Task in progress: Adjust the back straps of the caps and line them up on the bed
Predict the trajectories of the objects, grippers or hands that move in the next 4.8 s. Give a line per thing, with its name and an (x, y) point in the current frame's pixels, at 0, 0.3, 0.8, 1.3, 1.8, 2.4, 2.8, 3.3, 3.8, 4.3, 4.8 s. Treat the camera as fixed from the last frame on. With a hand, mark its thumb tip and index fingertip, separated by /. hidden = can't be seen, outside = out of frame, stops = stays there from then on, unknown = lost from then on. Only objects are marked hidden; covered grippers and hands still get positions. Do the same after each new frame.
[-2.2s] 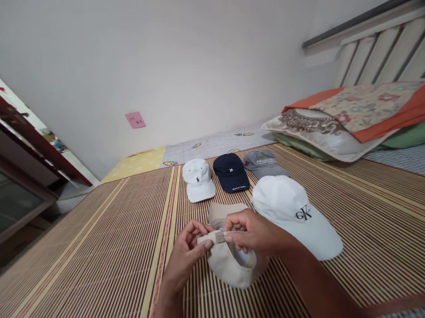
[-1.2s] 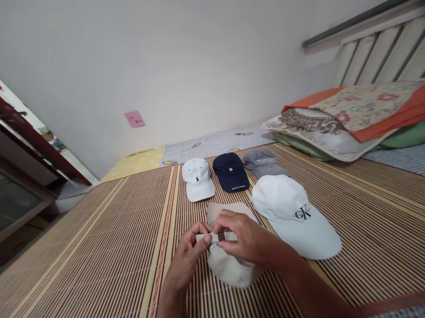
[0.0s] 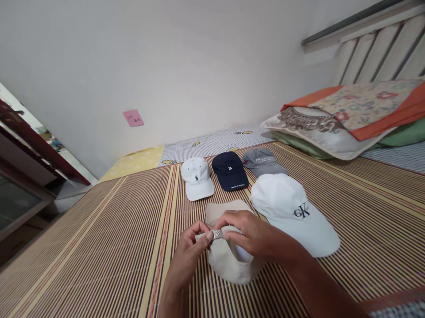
left hand: (212, 231)/(208, 241) (214, 231)/(207, 242) (213, 231)/(207, 241) (212, 229)/(206, 239) (212, 230)/(206, 239) (211, 229)/(207, 238) (213, 229)/(208, 239) (214, 229)/(209, 239) (214, 228)/(207, 235) (212, 233)/(214, 241) (208, 243)/(203, 252)
right hand: (224, 234)/(215, 233) (221, 243)/(213, 235) (223, 239)/(216, 235) (226, 237)/(212, 232) (222, 239)/(213, 234) (228, 236)/(213, 229) (222, 239)/(214, 235) (223, 237)/(216, 235) (222, 237)/(215, 228) (235, 233)/(231, 236) (236, 223)/(233, 227)

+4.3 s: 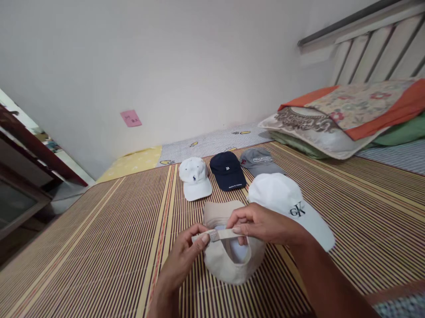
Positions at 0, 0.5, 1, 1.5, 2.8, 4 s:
beige baseball cap: (232, 249) (230, 250) (223, 257) (224, 247) (222, 253) (216, 272)
left hand: (209, 233)/(211, 241) (205, 242)/(200, 252) (194, 246)/(193, 253) (195, 246)/(194, 255) (205, 250)/(201, 261) (178, 255)/(181, 266)
right hand: (231, 232)/(228, 235) (233, 223)/(230, 226) (237, 241)/(231, 232) (239, 220)/(235, 219) (241, 223)/(235, 222) (250, 252)/(252, 242)

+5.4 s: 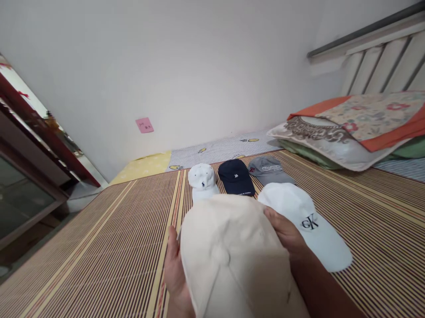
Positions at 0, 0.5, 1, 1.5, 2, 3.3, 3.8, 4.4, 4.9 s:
beige baseball cap: (234, 260) (240, 255) (239, 255) (237, 250) (228, 251) (235, 244) stops
right hand: (257, 209)/(240, 207) (276, 201)/(237, 196) (270, 198)/(238, 194) (261, 194)/(237, 191) (245, 200)/(228, 205) (246, 209)/(242, 213) unknown

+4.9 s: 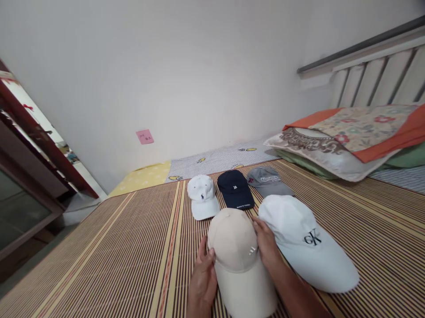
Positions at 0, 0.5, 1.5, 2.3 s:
right hand: (252, 222)/(250, 217) (252, 222)/(250, 218) (253, 222)/(249, 218) (266, 213)/(259, 207)

